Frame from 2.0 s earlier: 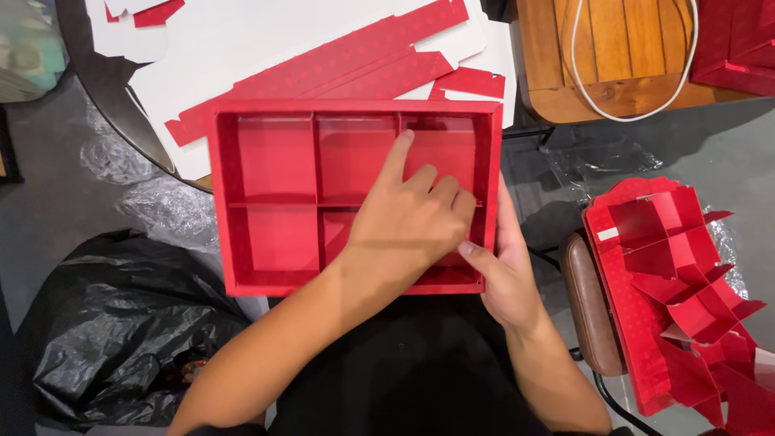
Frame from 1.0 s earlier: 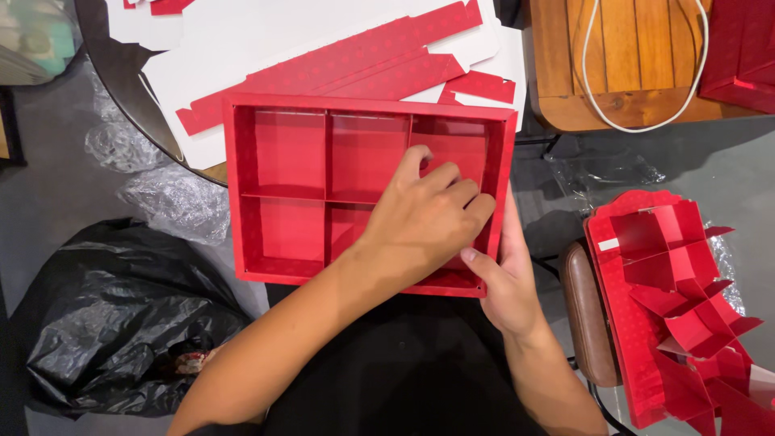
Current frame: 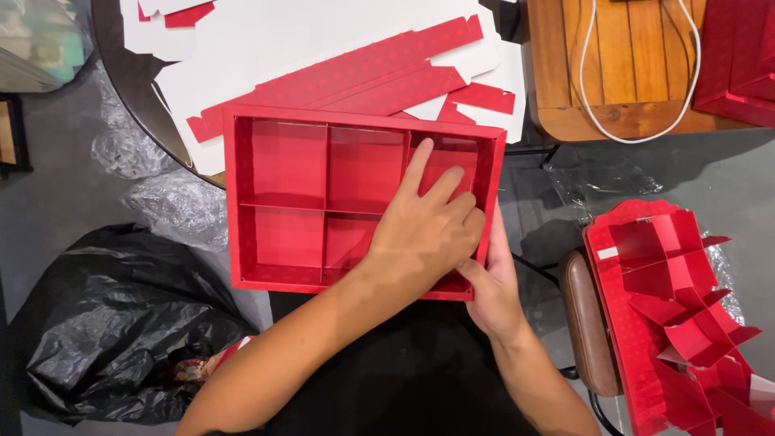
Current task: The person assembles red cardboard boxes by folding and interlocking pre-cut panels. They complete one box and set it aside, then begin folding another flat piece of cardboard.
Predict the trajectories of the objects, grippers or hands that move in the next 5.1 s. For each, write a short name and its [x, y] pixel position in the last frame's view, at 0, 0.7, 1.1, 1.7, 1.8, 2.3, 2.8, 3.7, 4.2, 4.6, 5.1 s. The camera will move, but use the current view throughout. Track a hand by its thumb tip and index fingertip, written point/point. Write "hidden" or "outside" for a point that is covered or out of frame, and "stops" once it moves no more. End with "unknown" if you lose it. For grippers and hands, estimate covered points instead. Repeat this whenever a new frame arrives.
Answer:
red six-compartment cardboard box: [363, 201] [415, 207] [420, 229] [412, 256] [425, 262] [442, 259] [435, 268] [400, 363] [397, 349] [397, 332] [389, 273]
left hand: [464, 226]/[466, 214] [306, 229]/[288, 170] [317, 260]/[287, 193] [315, 303]/[269, 228] [337, 313]/[282, 239] [364, 327]/[313, 247] [352, 309]/[305, 238] [286, 299]/[291, 264] [290, 335]/[275, 270] [287, 319]/[272, 255] [282, 266]/[258, 206]
right hand: [456, 257]/[481, 192] [500, 249]/[520, 188] [528, 249]/[543, 183] [430, 327]/[446, 320] [406, 323]/[429, 309] [407, 295]/[421, 303] [427, 319]/[436, 296] [551, 299]/[498, 283] [541, 326]/[522, 256] [542, 307]/[532, 236] [528, 267]/[517, 214]

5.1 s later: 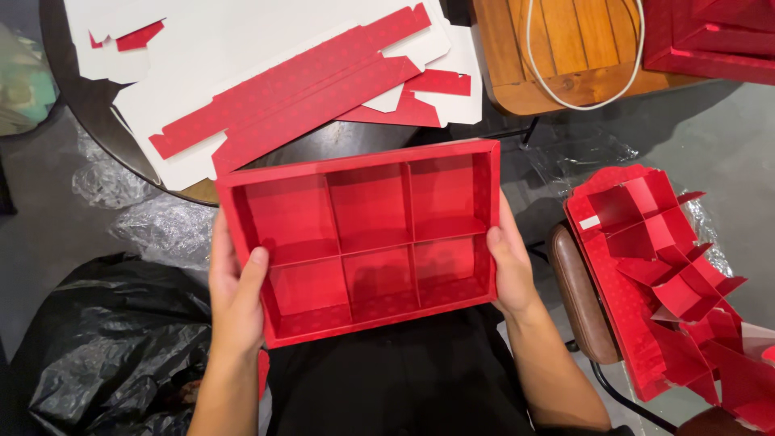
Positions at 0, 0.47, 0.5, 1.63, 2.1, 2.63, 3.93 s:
red six-compartment cardboard box: [367, 242] [397, 211] [399, 211] [496, 212] outside outside hidden
flat white and red die-cut cardboard sheet: [276, 61] [276, 61] [276, 61] [276, 61] [276, 61] [276, 61] [270, 38]
left hand: [265, 248]/[235, 197] [306, 257]/[287, 200] [309, 256]/[291, 199] [342, 211]/[370, 166] unknown
right hand: [496, 220]/[483, 175] [507, 207]/[504, 168] [509, 208]/[505, 169] [614, 253]/[589, 218] outside [684, 66]/[696, 42] [355, 112]/[333, 90]

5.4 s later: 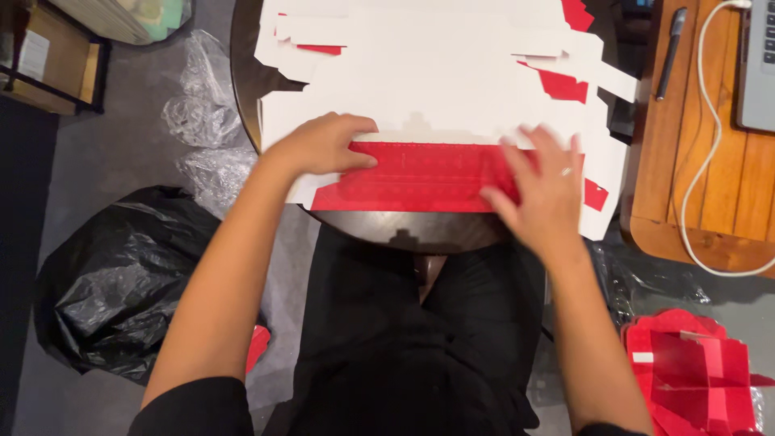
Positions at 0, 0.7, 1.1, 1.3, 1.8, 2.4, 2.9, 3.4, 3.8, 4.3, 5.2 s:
flat white and red die-cut cardboard sheet: [426, 121] [451, 171] [450, 216] [439, 214] [436, 190] [438, 152] [441, 169] [460, 219] [467, 217] [447, 207] [442, 191]
left hand: [374, 165]/[377, 135] [396, 205]/[397, 157] [389, 285]/[405, 270] [382, 288]/[402, 264] [385, 276]/[393, 265] [393, 227]/[401, 188] [392, 279]/[399, 244] [395, 271]/[395, 231] [396, 285]/[403, 279] [390, 280]/[390, 277] [401, 240]/[392, 215]
right hand: [484, 193]/[501, 145] [484, 209]/[497, 157] [488, 291]/[482, 284] [486, 292]/[473, 274] [491, 287]/[473, 268] [482, 236]/[485, 197] [437, 290]/[443, 244] [504, 281]/[528, 241] [493, 292]/[487, 281] [482, 294]/[483, 284] [483, 253]/[496, 232]

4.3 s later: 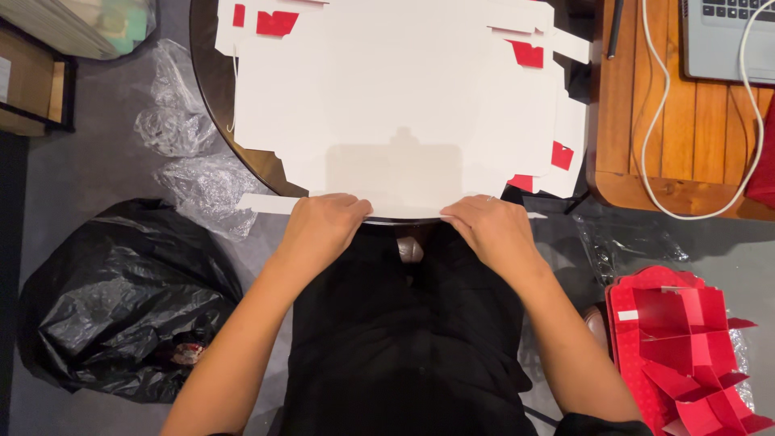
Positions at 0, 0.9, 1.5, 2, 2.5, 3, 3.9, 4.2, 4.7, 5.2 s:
flat white and red die-cut cardboard sheet: [394, 111] [390, 105] [389, 105] [400, 130] [413, 184] [414, 167] [400, 165] [401, 155] [405, 154] [405, 148]
left hand: [360, 217]/[359, 214] [367, 180]/[356, 157] [361, 227]/[362, 197] [365, 239]/[359, 189] [379, 273]/[383, 260] [383, 226]/[396, 204] [384, 258]/[387, 229] [380, 248]/[388, 229] [389, 249]/[391, 241] [390, 253]/[399, 235]
right hand: [449, 221]/[449, 212] [446, 183]/[456, 163] [399, 239]/[411, 190] [478, 233]/[503, 203] [463, 288]/[465, 254] [446, 263]/[437, 211] [430, 251]/[439, 222] [437, 246]/[440, 223] [435, 251]/[439, 233] [439, 250]/[437, 227]

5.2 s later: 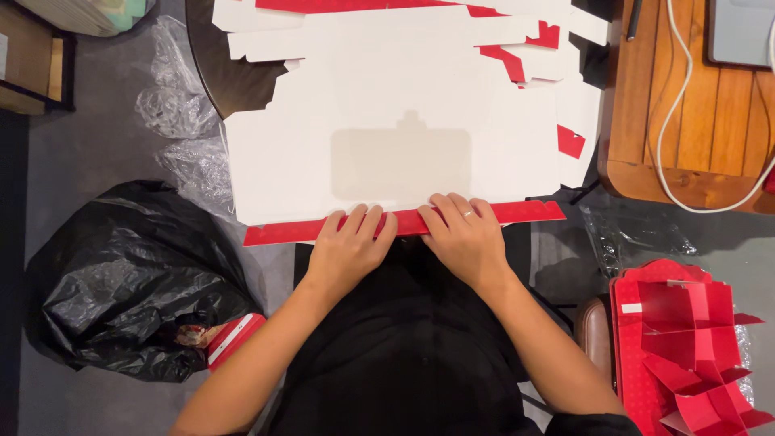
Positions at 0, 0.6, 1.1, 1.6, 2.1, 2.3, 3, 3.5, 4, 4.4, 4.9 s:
flat white and red die-cut cardboard sheet: [392, 124] [393, 122] [389, 125] [388, 124] [386, 126] [387, 127] [386, 128] [400, 127] [393, 150] [412, 203] [382, 114]
left hand: [376, 233]/[385, 214] [378, 233]/[385, 218] [373, 230]/[372, 230] [377, 225]/[373, 228] [383, 223]/[356, 221] [375, 218]/[345, 216] [371, 221]/[345, 210] [357, 220]/[333, 212] [346, 246]/[322, 239] [420, 349]/[413, 313] [232, 209]/[243, 186]
right hand: [426, 230]/[425, 206] [432, 225]/[428, 211] [421, 230]/[428, 215] [416, 225]/[433, 216] [432, 219]/[455, 207] [442, 214]/[467, 204] [446, 201]/[471, 198] [415, 195]/[440, 203] [476, 224]/[493, 214] [442, 258]/[465, 222] [501, 173]/[501, 132]

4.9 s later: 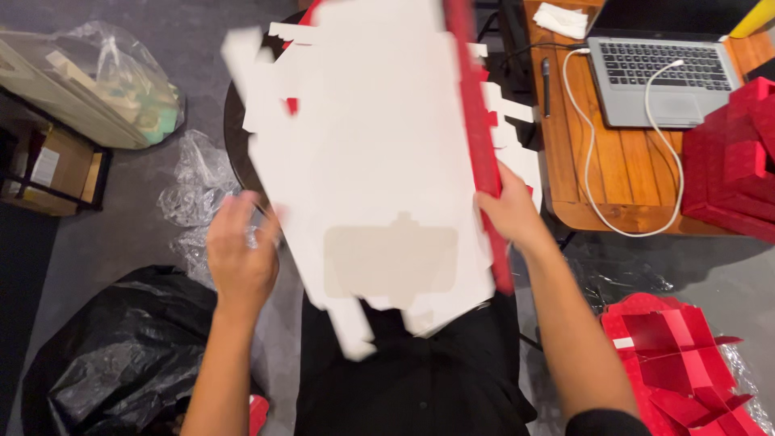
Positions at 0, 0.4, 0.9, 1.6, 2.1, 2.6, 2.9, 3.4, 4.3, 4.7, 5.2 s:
flat white and red die-cut cardboard sheet: [381, 163] [393, 192] [413, 192] [416, 180] [418, 187] [411, 194] [412, 196] [404, 210] [399, 183] [395, 175] [393, 172]
left hand: [272, 230]/[285, 208] [336, 248]/[352, 230] [391, 271]/[400, 250] [383, 247]/[392, 234] [243, 230]/[242, 198] [354, 242]/[368, 223] [355, 251]/[364, 232] [346, 249]/[349, 237] [349, 227]/[326, 220] [357, 231]/[356, 218] [387, 256]/[377, 212]
right hand: [479, 198]/[474, 168] [441, 164]/[437, 127] [449, 272]/[429, 241] [475, 260]/[455, 233] [523, 224]/[502, 214] [521, 238]/[492, 220] [506, 256]/[540, 249] [490, 263]/[486, 251] [477, 218]/[501, 222] [468, 210]/[518, 203] [400, 247]/[403, 204]

